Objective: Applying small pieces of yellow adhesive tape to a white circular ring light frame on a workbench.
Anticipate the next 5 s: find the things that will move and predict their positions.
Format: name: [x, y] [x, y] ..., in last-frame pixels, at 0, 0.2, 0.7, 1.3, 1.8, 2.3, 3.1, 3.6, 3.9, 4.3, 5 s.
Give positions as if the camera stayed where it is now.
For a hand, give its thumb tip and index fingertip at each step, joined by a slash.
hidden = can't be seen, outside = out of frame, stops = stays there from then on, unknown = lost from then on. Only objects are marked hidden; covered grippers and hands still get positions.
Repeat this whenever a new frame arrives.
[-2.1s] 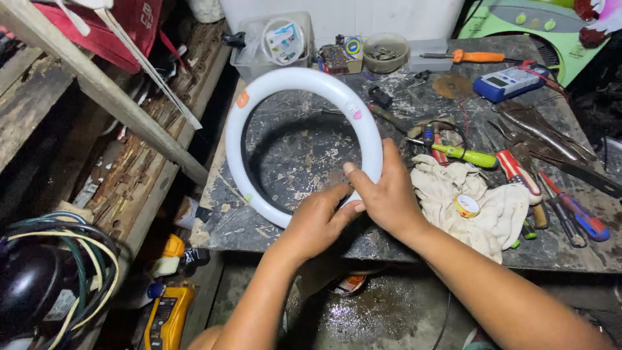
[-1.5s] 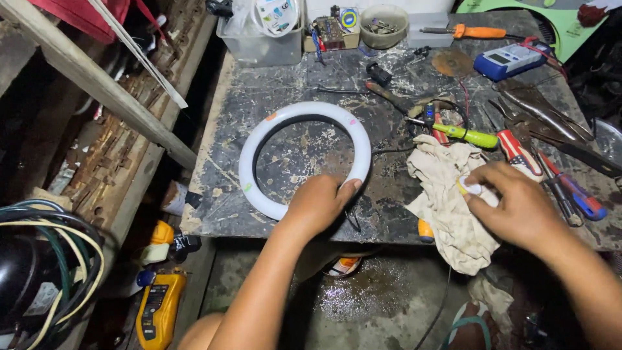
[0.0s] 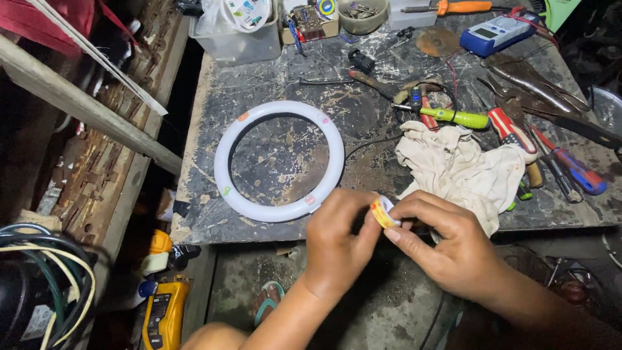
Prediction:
white ring light: [279, 160] [279, 160] [279, 160] [279, 160] [279, 160] [279, 160] [279, 160] [279, 160] [281, 159] [285, 163] [287, 172]
small yellow tape roll: [385, 211] [383, 212] [376, 218] [383, 206] [382, 206] [373, 195] [348, 163] [344, 164] [347, 165] [354, 171] [368, 182]
left hand: [377, 207]/[377, 201] [373, 210]/[374, 201] [378, 214]/[371, 209] [371, 217]/[379, 196] [376, 211]/[375, 207] [356, 188]/[355, 194] [327, 163]/[329, 170] [323, 163]/[325, 167] [334, 170]/[328, 167] [347, 190]/[333, 172] [367, 200]/[351, 185]
right hand: [389, 231]/[386, 222] [387, 229]/[384, 223] [390, 234]/[382, 227] [386, 223]/[387, 220] [383, 223]/[391, 216] [387, 207]/[383, 201] [354, 161]/[359, 174] [355, 161]/[357, 174] [356, 163]/[357, 175] [358, 164]/[357, 176] [377, 182]/[383, 190]

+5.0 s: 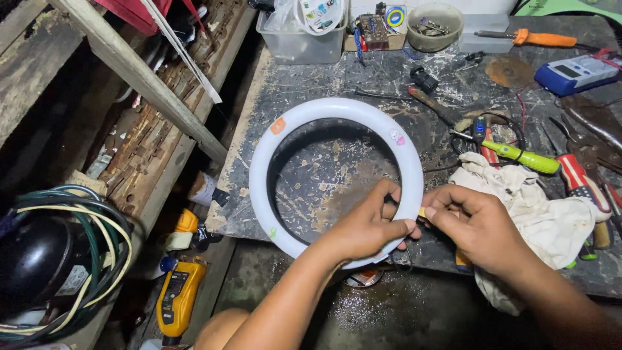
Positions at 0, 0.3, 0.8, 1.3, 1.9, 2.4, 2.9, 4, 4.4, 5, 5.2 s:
white ring light: [336, 183] [339, 186] [339, 186] [332, 189] [347, 190] [339, 190] [339, 188] [367, 173] [365, 177] [375, 183] [371, 188]
small yellow tape roll: [426, 212] [430, 212] [440, 216] [451, 221] [436, 214] [431, 223] [423, 226] hidden hidden [388, 217] [381, 220]
left hand: [414, 227]/[399, 208] [419, 224]/[419, 179] [407, 204]/[419, 183] [404, 206]/[408, 183] [409, 216]/[427, 204] [411, 235]/[419, 210] [406, 241]/[409, 211] [407, 236]/[403, 195] [411, 232]/[396, 216] [395, 227]/[383, 221] [399, 228]/[395, 214]
right hand: [428, 211]/[433, 220] [437, 209]/[432, 219] [429, 214]/[427, 221] [425, 215]/[431, 228] [429, 225]/[434, 232] [422, 231]/[425, 235] [417, 235]/[421, 236] [409, 232]/[395, 216] [410, 229]/[398, 215] [410, 234]/[396, 223] [406, 239]/[393, 224]

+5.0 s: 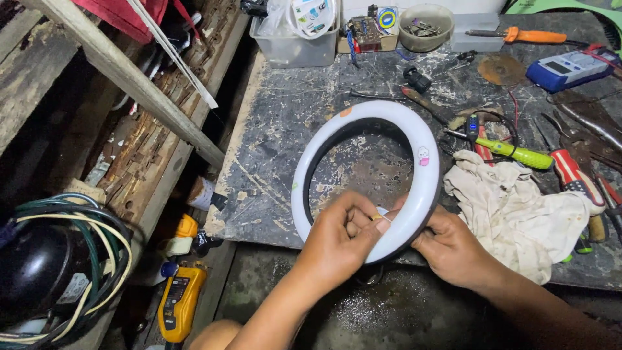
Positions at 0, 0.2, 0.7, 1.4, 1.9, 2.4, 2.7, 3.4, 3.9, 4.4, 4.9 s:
white ring light: [365, 182] [362, 187] [361, 187] [359, 188] [360, 189] [354, 191] [360, 188] [356, 184] [355, 177] [347, 176] [354, 178]
small yellow tape roll: [380, 215] [373, 219] [377, 218] [377, 222] [381, 235] [406, 252] [422, 251] [416, 237] [420, 231] [425, 225] [416, 235]
left hand: [386, 225]/[374, 219] [390, 225]/[387, 211] [396, 221]/[386, 210] [385, 224]/[389, 216] [391, 247]/[397, 233] [423, 250]/[429, 224] [421, 273]/[410, 219] [394, 240]/[401, 219] [392, 235]/[396, 203] [389, 234]/[392, 205] [404, 233]/[391, 216]
right hand: [402, 232]/[388, 221] [399, 236]/[385, 222] [408, 225]/[408, 201] [412, 231]/[412, 209] [411, 226]/[412, 207] [406, 224]/[406, 208] [413, 213]/[416, 204] [414, 226]/[406, 233] [414, 226]/[405, 236] [406, 223]/[419, 243] [402, 234]/[407, 250]

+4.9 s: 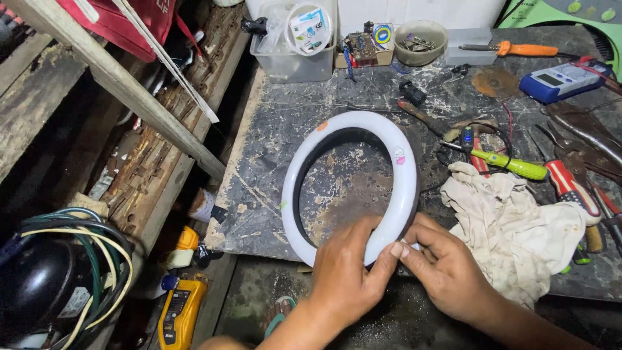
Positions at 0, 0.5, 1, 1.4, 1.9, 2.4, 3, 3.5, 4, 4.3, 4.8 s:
white ring light: [350, 192] [379, 202] [353, 193] [401, 213] [417, 182] [375, 206] [321, 197] [360, 221] [376, 213] [375, 212] [362, 202]
small yellow tape roll: [412, 247] [441, 214] [470, 181] [487, 167] [534, 166] [496, 215] [399, 263] [412, 232] [426, 214] [415, 224] [411, 213]
left hand: [399, 245]/[387, 228] [407, 270]/[395, 244] [389, 265]/[360, 240] [390, 267]/[388, 278] [386, 277]/[376, 234] [366, 200]/[387, 178] [378, 204]/[385, 195] [416, 262]/[418, 273] [401, 288]/[376, 271] [393, 280]/[373, 272] [401, 264]/[386, 247]
right hand: [398, 246]/[404, 261] [403, 271]/[389, 240] [478, 188]/[466, 199] [496, 170]/[483, 181] [545, 178]/[523, 184] [502, 247]/[483, 232] [408, 273]/[391, 269] [417, 244]/[403, 226] [437, 219]/[435, 221] [418, 234]/[422, 227] [411, 223]/[413, 222]

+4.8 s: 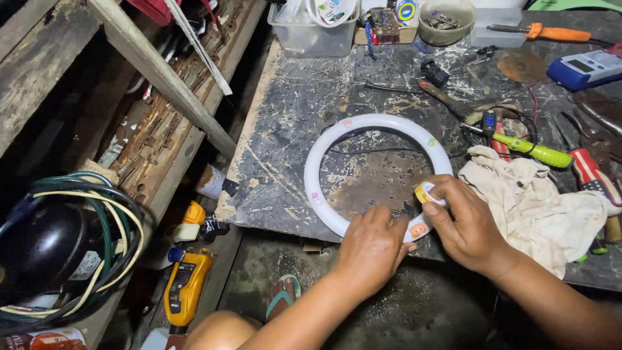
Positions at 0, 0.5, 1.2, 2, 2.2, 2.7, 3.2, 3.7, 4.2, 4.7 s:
small yellow tape roll: [429, 194] [438, 207] [435, 214] [442, 210] [445, 206] [447, 213] [447, 214] [450, 216] [444, 227] [443, 229]
left hand: [413, 246]/[398, 228] [421, 225]/[429, 199] [422, 219]/[421, 214] [432, 207]/[432, 209] [437, 205]/[438, 197] [438, 210]/[434, 206] [432, 205]/[428, 199] [416, 204]/[420, 208] [413, 204]/[416, 212] [401, 205]/[410, 197]
right hand: [429, 204]/[430, 203] [428, 227]/[432, 219] [417, 233]/[427, 227] [428, 225]/[441, 228] [430, 219]/[442, 223] [437, 227]/[446, 227] [433, 228]/[439, 228] [454, 223]/[448, 234] [450, 227]/[447, 247] [446, 229]/[464, 251]

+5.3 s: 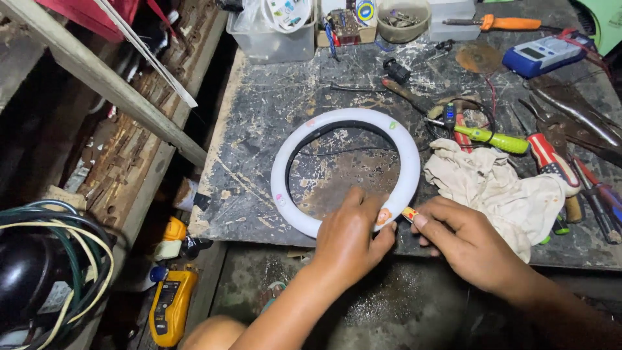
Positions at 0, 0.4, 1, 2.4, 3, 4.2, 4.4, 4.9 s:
white ring light: [345, 175] [348, 173] [347, 174] [348, 178] [346, 185] [342, 184] [341, 184] [341, 189]
small yellow tape roll: [411, 215] [405, 213] [405, 222] hidden [363, 213] [365, 207] [369, 212] [390, 224]
left hand: [389, 227]/[389, 204] [394, 224]/[389, 201] [398, 234]/[382, 214] [368, 222]/[373, 183] [371, 227]/[364, 165] [361, 209]/[367, 190] [366, 217]/[367, 189] [384, 251]/[387, 199]
right hand: [416, 219]/[411, 236] [408, 217]/[410, 236] [408, 220]/[401, 237] [389, 225]/[366, 207] [387, 227]/[377, 215] [398, 220]/[392, 200] [399, 219]/[393, 199] [400, 213]/[396, 200]

